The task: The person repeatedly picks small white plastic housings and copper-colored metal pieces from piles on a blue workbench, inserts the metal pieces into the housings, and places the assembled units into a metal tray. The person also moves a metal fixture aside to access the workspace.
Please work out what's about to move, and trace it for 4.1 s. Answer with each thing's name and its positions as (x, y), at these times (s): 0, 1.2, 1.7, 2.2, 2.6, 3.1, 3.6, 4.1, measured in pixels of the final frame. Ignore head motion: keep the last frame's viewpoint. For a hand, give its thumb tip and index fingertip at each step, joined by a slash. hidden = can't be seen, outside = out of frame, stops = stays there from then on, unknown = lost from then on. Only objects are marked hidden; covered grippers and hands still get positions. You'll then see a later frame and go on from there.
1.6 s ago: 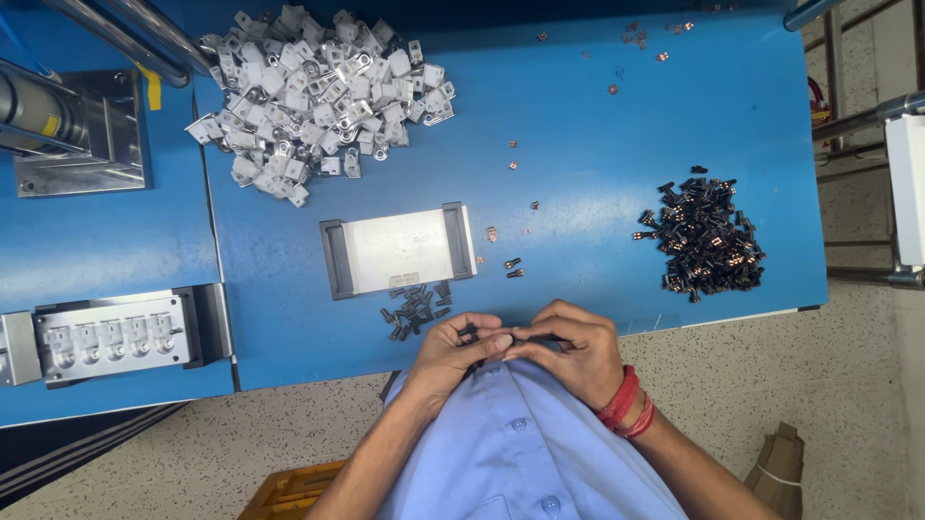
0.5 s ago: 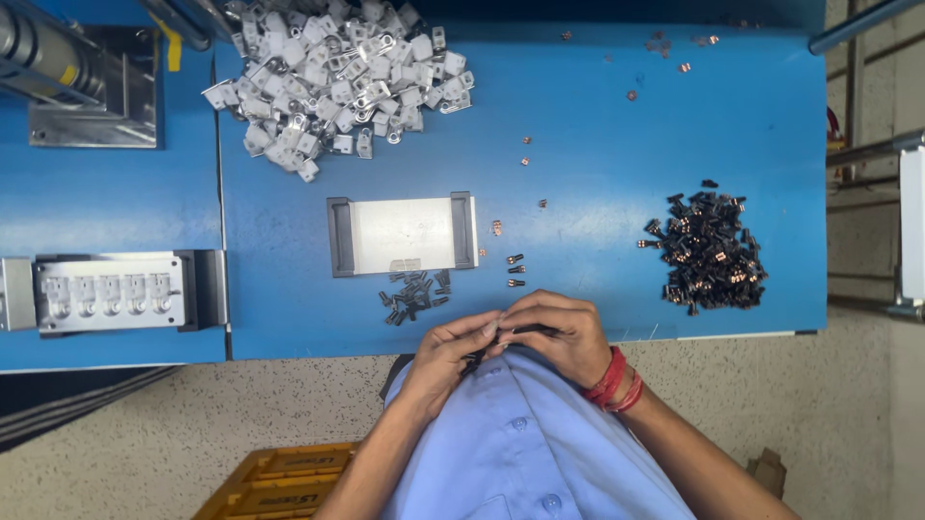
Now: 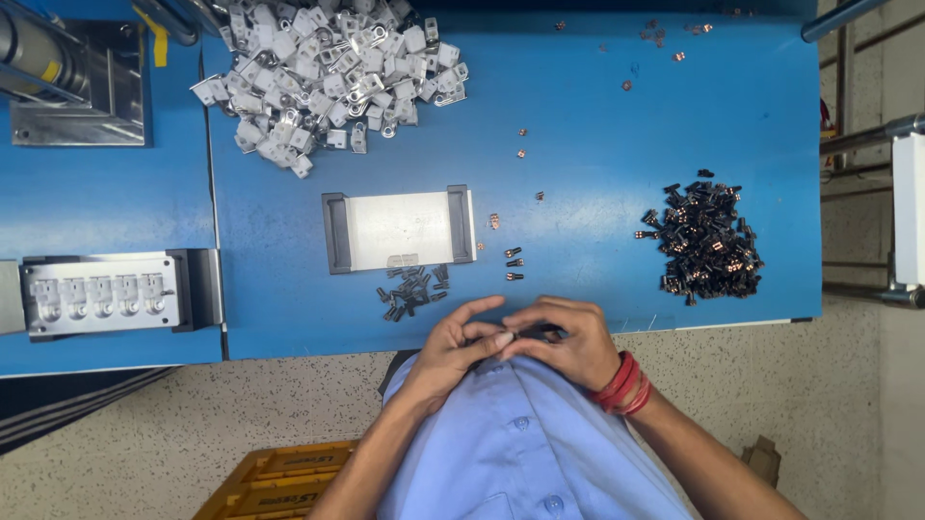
black tweezers: (541, 334) (521, 241) (513, 238) (507, 252) (514, 280) (503, 331) (527, 331) (532, 323)
left hand: (504, 340)/(502, 303) (484, 345)/(485, 338) (488, 339)/(492, 332) (488, 334)/(491, 330) (462, 330)/(470, 325) (468, 335)/(474, 324) (510, 341)/(506, 320) (508, 341)/(502, 316)
right hand: (509, 354)/(510, 325) (489, 263)/(515, 243) (490, 247)/(496, 230) (492, 255)/(484, 235) (484, 294)/(495, 279) (470, 358)/(495, 332) (501, 370)/(503, 329) (511, 362)/(500, 338)

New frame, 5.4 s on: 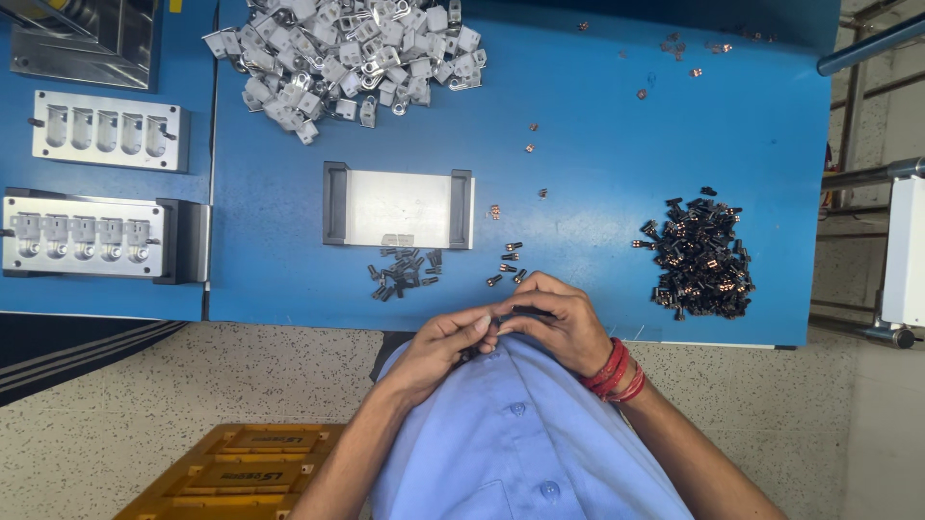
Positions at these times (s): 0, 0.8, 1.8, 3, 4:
black tweezers: (526, 313) (517, 303) (537, 315) (532, 215) (538, 327)
small copper contact: (494, 212) (494, 212) (494, 212) (508, 207) (496, 338)
left hand: (485, 322)/(507, 313) (484, 317)/(490, 324) (499, 315)/(512, 321) (448, 314)/(470, 303) (490, 325)/(488, 296)
right hand: (506, 328)/(501, 307) (488, 330)/(485, 304) (527, 319)/(512, 300) (504, 214)/(520, 209) (509, 332)/(504, 308)

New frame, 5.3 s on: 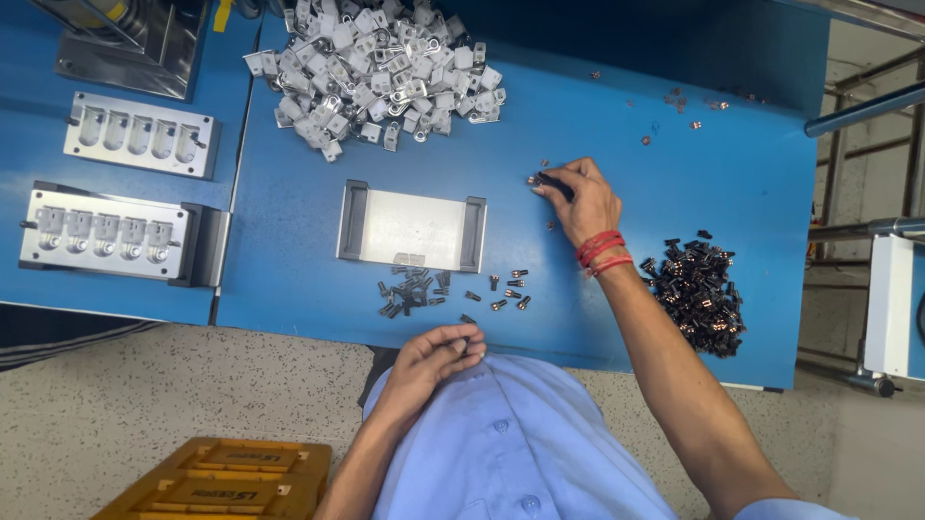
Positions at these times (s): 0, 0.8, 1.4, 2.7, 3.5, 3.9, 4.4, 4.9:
black tweezers: (554, 185) (506, 352) (502, 366) (516, 320) (537, 368) (536, 337) (629, 70) (518, 340)
small copper contact: (545, 165) (545, 165) (545, 165) (474, 331) (512, 356) hidden hidden hidden
small copper contact: (596, 75) (596, 75) (596, 75) (596, 75) (596, 75) (596, 75) (596, 83) (483, 338)
left hand: (463, 342)/(477, 329) (469, 345)/(466, 337) (471, 357)/(476, 340) (435, 337)/(448, 321) (502, 359)/(512, 362) (496, 351)/(500, 356) (474, 354)/(474, 344) (484, 330)/(480, 306)
right hand: (537, 194)/(547, 174) (492, 351)/(488, 327) (487, 365)/(487, 341) (486, 326)/(490, 320) (523, 368)/(526, 354) (521, 362)/(523, 329) (610, 73)/(630, 50) (512, 340)/(499, 318)

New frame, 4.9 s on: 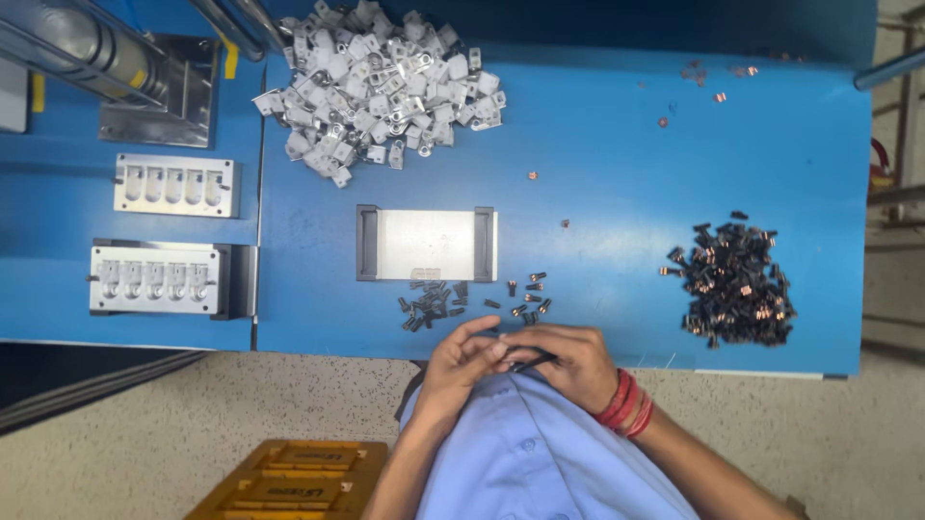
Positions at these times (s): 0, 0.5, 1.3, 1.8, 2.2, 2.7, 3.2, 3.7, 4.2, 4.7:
black tweezers: (532, 358) (492, 403) (678, 124) (587, 228) (523, 347) (484, 339) (538, 348) (507, 367) (487, 399) (509, 332)
handful of black plastic pieces: (429, 303) (429, 303) (437, 302) (390, 300) (388, 301) (441, 334) (495, 359) (470, 370) hidden hidden
left hand: (500, 348)/(497, 321) (472, 405)/(479, 365) (467, 314)/(453, 300) (401, 279)/(403, 287) (357, 272)/(376, 273) (445, 314)/(460, 313) (494, 334)/(503, 330) (476, 340)/(487, 334) (452, 397)/(453, 399) (455, 336)/(463, 311)
right hand: (527, 358)/(510, 338) (466, 408)/(468, 376) (655, 124)/(672, 110) (563, 239)/(566, 225) (495, 361)/(501, 343) (471, 339)/(466, 313) (531, 346)/(520, 327) (503, 349)/(501, 336) (454, 409)/(466, 382) (473, 354)/(504, 319)

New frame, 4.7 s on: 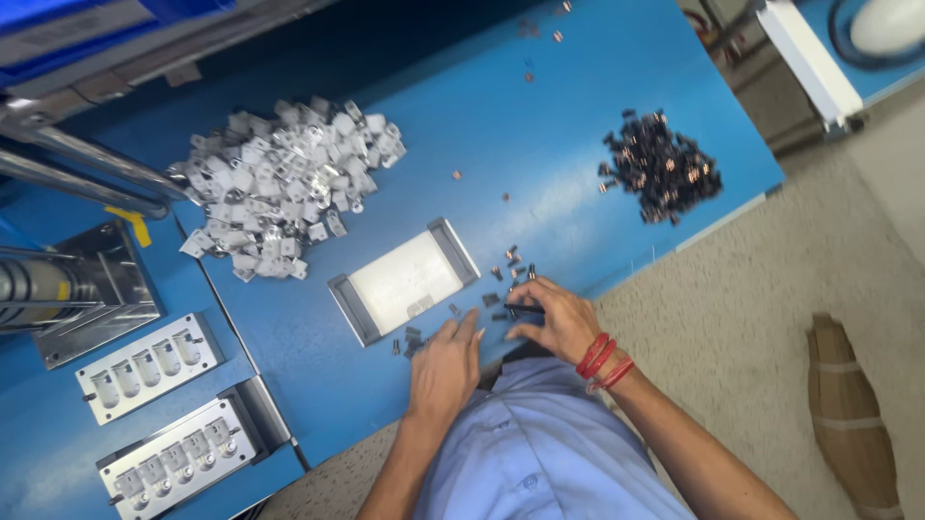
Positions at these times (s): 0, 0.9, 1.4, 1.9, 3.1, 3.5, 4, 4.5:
black tweezers: (525, 308) outside (589, 43) (534, 108) (516, 232) (510, 371) (522, 277) (556, 232)
left hand: (483, 338)/(477, 314) (484, 338)/(471, 329) (496, 364)/(491, 350) (524, 358)/(526, 353) (476, 351)/(478, 344) (489, 365)/(488, 359) (459, 362)/(468, 348) (493, 341)/(490, 320)
right hand: (506, 344)/(514, 300) outside (604, 48)/(589, 34) (541, 103)/(530, 95) (494, 255)/(507, 243) (505, 374)/(491, 356) (492, 285)/(514, 270) (537, 246)/(541, 235)

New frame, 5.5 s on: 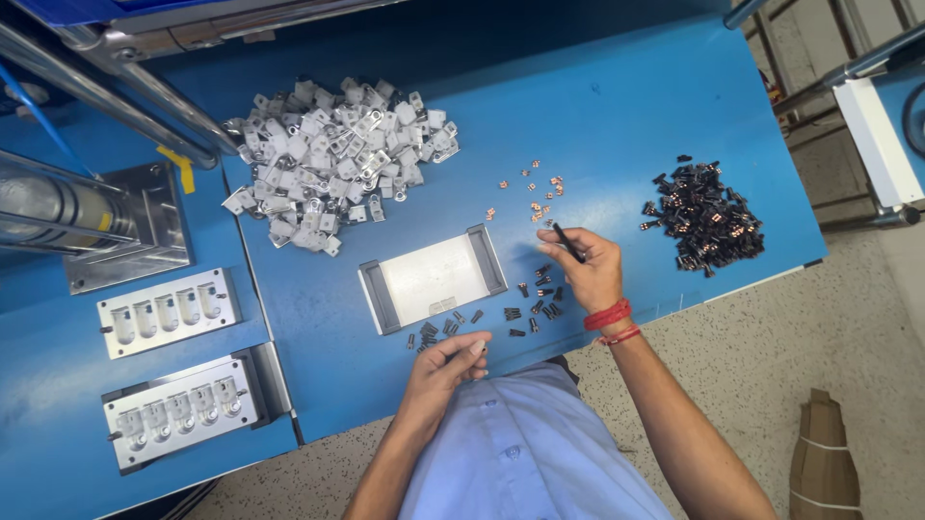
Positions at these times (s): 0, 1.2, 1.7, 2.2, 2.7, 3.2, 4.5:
black tweezers: (568, 243) (589, 267) (565, 336) (560, 363) (580, 345) (583, 270) (563, 353)
left hand: (477, 346)/(489, 340) (478, 370)/(479, 358) (482, 358)/(499, 355) (514, 334)/(531, 347) (556, 346)/(546, 360) (498, 366)/(508, 349) (528, 363)/(527, 348)
right hand: (546, 248)/(547, 238) (557, 274)/(566, 259) (541, 345)/(542, 338) (543, 349)/(537, 322) (556, 370)/(545, 340) (570, 281)/(565, 266) (543, 380)/(544, 350)

